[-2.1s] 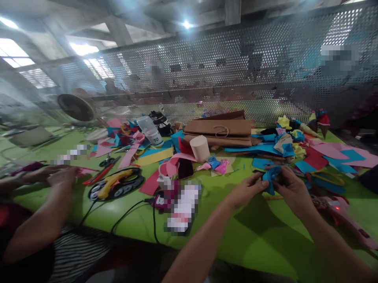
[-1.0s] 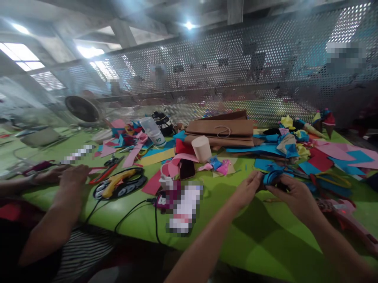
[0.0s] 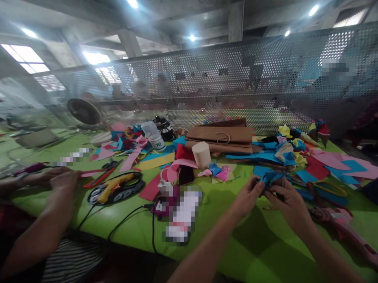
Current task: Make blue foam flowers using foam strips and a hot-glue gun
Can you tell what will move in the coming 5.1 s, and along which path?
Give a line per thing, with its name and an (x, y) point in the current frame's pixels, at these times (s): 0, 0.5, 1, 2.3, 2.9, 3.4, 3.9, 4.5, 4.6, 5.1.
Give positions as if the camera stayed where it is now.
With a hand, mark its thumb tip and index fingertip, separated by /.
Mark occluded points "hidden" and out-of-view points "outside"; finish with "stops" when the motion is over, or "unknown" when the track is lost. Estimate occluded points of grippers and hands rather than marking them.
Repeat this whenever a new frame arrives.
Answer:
right hand: (264, 191)/(264, 195) (266, 192)/(263, 192) (266, 193)/(268, 198) (267, 194)/(265, 195) (271, 194)/(267, 195) stops

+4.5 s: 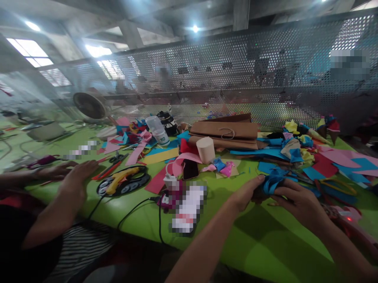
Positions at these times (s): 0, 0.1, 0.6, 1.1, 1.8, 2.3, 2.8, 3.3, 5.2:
left hand: (264, 175)/(266, 187) (267, 177)/(268, 186) (270, 180)/(270, 184) (270, 181)/(269, 184) (267, 177)/(269, 186) (276, 186)/(272, 184) (274, 183)/(271, 184) (272, 183)/(268, 183) (267, 180)/(265, 188)
right hand: (275, 195)/(271, 197) (275, 195)/(272, 197) (276, 193)/(273, 191) (275, 194)/(270, 193) (276, 193)/(271, 195) (274, 194)/(266, 193) (276, 193)/(272, 191) (273, 195)/(266, 192) (346, 223)/(335, 236)

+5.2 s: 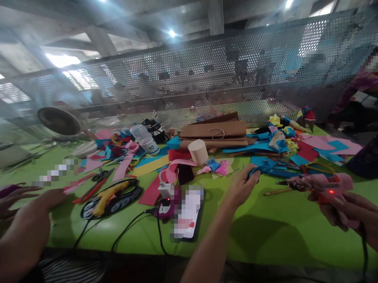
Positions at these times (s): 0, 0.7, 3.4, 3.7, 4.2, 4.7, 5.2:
pink hot-glue gun: (327, 186) (301, 184) (297, 187) stops
right hand: (330, 197)/(322, 211) (294, 196)/(299, 204) (291, 201)/(290, 199) (293, 200)/(302, 208) (293, 198)/(301, 206) (293, 199)/(289, 197) (294, 205)/(288, 196)

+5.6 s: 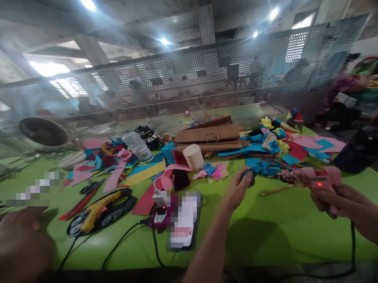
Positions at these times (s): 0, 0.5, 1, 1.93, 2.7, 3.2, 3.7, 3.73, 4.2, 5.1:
pink hot-glue gun: (319, 178) hidden hidden (342, 193) stops
left hand: (252, 172)/(252, 180) (251, 169)/(253, 177) (251, 170)/(255, 177) (254, 172)/(258, 172) (251, 171)/(259, 171) unknown

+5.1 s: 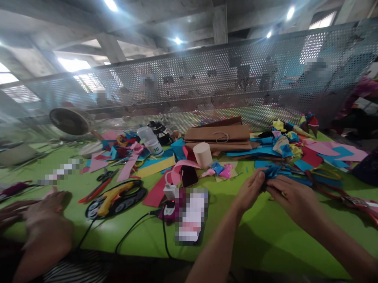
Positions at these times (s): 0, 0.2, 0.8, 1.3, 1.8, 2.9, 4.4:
left hand: (265, 173)/(274, 174) (264, 173)/(273, 173) (262, 172)/(268, 172) (258, 171)/(267, 175) (261, 172)/(270, 175) (267, 178)/(270, 176) (270, 179)/(270, 179)
right hand: (269, 187)/(264, 187) (268, 187)/(264, 189) (282, 187)/(279, 183) (280, 191)/(274, 182) (290, 195)/(283, 191) (271, 188)/(266, 189) (279, 192)/(274, 192)

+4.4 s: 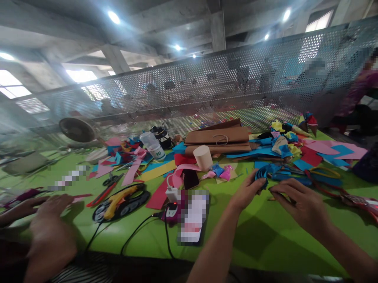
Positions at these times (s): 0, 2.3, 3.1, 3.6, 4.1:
pink hot-glue gun: (364, 204) (329, 196) (308, 189) stops
right hand: (276, 191)/(271, 191) (338, 214)/(330, 214) (307, 206)/(313, 210) stops

